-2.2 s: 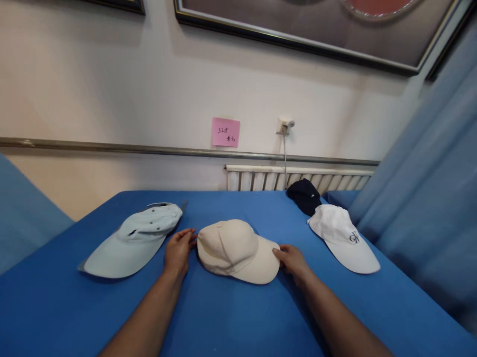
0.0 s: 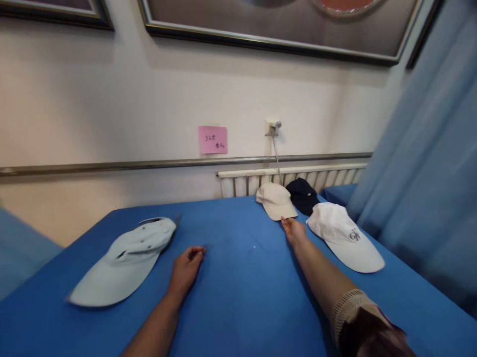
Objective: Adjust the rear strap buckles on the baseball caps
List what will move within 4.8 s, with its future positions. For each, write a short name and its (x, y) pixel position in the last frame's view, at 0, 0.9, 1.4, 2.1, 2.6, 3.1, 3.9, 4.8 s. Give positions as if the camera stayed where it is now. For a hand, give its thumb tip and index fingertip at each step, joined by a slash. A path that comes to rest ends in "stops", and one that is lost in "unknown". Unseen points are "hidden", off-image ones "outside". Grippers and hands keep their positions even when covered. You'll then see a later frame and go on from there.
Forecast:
pale blue baseball cap: (127, 260) (136, 252) (140, 248) (243, 277) (248, 254) (248, 253) (232, 252) (228, 251)
right hand: (288, 210)/(286, 210) (254, 295)/(250, 290) (255, 297)/(249, 295) (289, 240)/(281, 245) (276, 247)/(277, 242) (274, 250)/(272, 249) (257, 281)/(254, 276) (243, 294)/(241, 289)

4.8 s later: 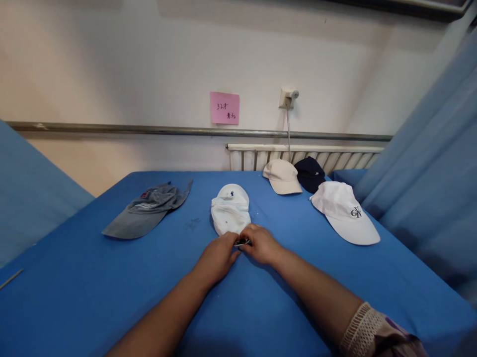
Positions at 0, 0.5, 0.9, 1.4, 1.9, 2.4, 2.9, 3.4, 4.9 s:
left hand: (237, 252)/(240, 245) (225, 251)/(233, 247) (204, 252)/(210, 254) (199, 256)/(211, 252) (221, 256)/(222, 258) (225, 240)/(223, 246) (230, 239)/(228, 243) (228, 234)/(225, 236) (236, 242)/(237, 245)

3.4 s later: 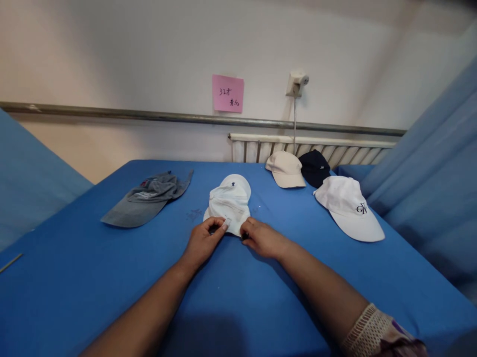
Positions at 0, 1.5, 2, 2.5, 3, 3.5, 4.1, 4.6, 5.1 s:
left hand: (228, 226)/(226, 228) (237, 234)/(238, 237) (237, 235)/(238, 238) (236, 236)/(239, 240) (236, 235)/(240, 236) (236, 236)/(242, 233) (235, 235)/(239, 237) (239, 235)/(240, 237) (241, 236)/(243, 234)
right hand: (245, 243)/(240, 238) (246, 235)/(244, 230) (249, 236)/(243, 232) (250, 236)/(244, 233) (248, 236)/(244, 234) (248, 236)/(243, 234) (246, 237)/(243, 235) (246, 236)/(241, 233) (249, 232)/(245, 227)

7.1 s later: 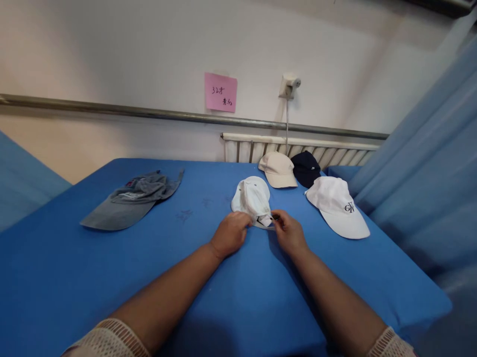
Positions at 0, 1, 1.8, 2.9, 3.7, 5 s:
pale blue baseball cap: (252, 201) (252, 202) (252, 205) (252, 203) (252, 202) (247, 210)
left hand: (242, 227)/(253, 224) (240, 238)/(236, 241) (252, 262)/(254, 257) (248, 236)/(245, 240) (246, 231)/(244, 236) (251, 238)/(249, 244)
right hand: (274, 221)/(268, 214) (262, 239)/(257, 234) (262, 239)/(255, 237) (264, 239)/(258, 237) (269, 229)/(265, 226) (259, 243)/(253, 237)

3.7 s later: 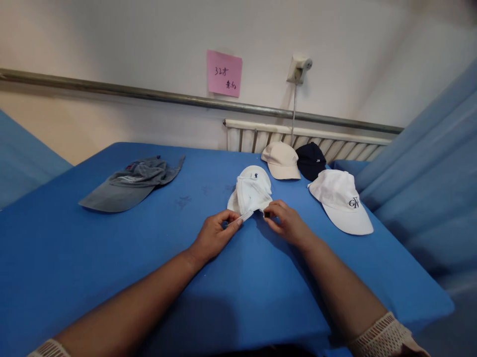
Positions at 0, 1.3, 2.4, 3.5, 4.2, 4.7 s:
pale blue baseball cap: (251, 191) (245, 199) stops
left hand: (242, 220)/(241, 225) (247, 228)/(246, 234) (249, 230)/(248, 236) (249, 231)/(249, 238) (248, 231)/(249, 236) (244, 232)/(247, 229)
right hand: (267, 220)/(263, 216) (256, 233)/(250, 227) (258, 235)/(254, 229) (255, 238)/(253, 234) (256, 234)/(254, 230) (258, 230)/(256, 225)

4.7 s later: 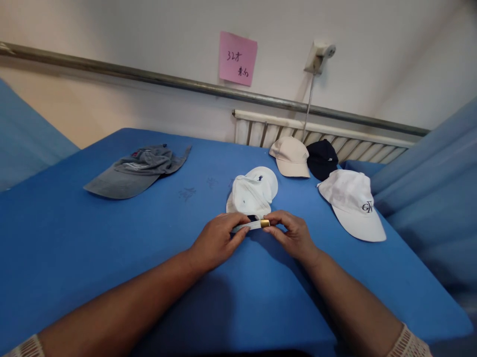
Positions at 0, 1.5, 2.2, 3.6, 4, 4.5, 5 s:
left hand: (249, 229)/(252, 227) (237, 209)/(234, 205) (251, 225)/(252, 210) (252, 225)/(255, 219) (250, 225)/(254, 220) stops
right hand: (265, 228)/(263, 222) (273, 218)/(278, 213) (272, 215)/(276, 212) (277, 208)/(278, 211) (276, 208)/(278, 211) (277, 207)/(279, 211) (260, 216)/(250, 225)

